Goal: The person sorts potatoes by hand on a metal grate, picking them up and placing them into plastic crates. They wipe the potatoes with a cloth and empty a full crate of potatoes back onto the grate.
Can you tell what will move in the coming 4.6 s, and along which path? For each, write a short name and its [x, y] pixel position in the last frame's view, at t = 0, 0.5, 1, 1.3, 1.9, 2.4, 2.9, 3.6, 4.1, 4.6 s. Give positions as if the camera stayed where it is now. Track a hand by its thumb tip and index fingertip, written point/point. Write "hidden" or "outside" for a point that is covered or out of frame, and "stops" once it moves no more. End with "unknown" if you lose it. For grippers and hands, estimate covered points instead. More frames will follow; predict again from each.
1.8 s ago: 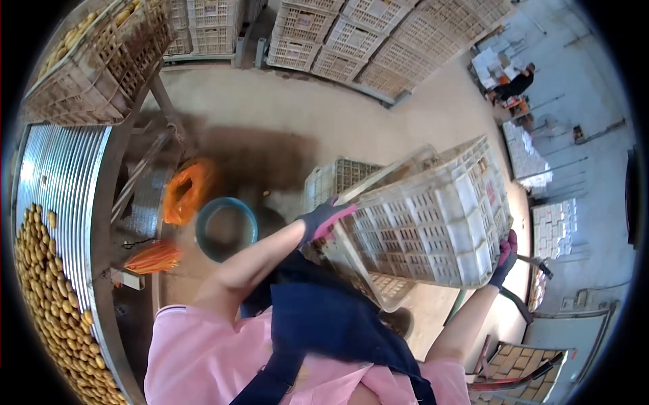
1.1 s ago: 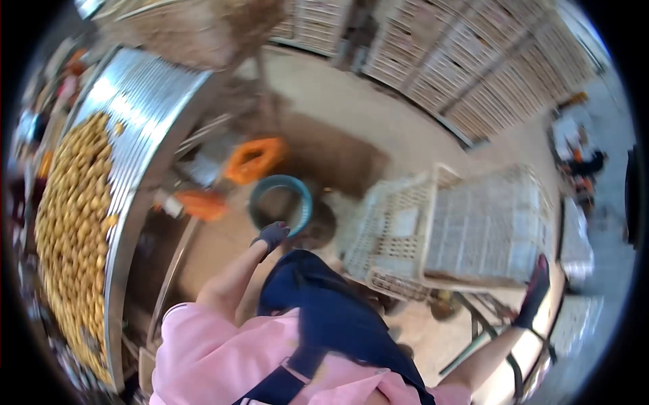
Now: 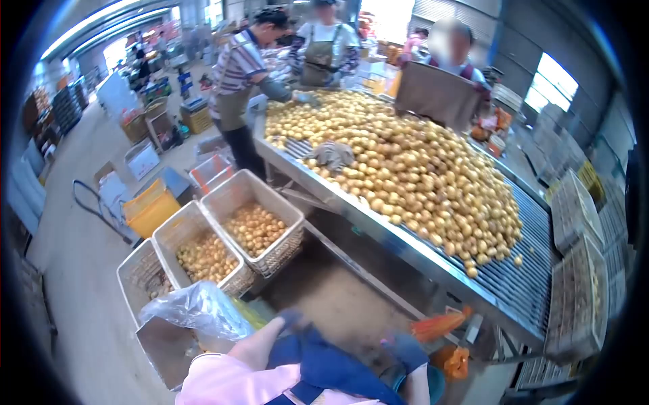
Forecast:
left hand: [300, 318]/[298, 318] [326, 243]/[320, 241] [332, 166]/[322, 152] [331, 165]/[324, 151] [331, 168]/[324, 151] [332, 163]/[324, 148] [339, 128]/[338, 127] [338, 128]/[339, 123] [338, 124]/[336, 117] [214, 200]/[208, 202]
right hand: [381, 343]/[390, 333] [388, 237]/[397, 218] [381, 197]/[394, 180] [384, 194]/[393, 179] [386, 190]/[397, 176] [355, 158]/[355, 147] [357, 164]/[358, 153] stops

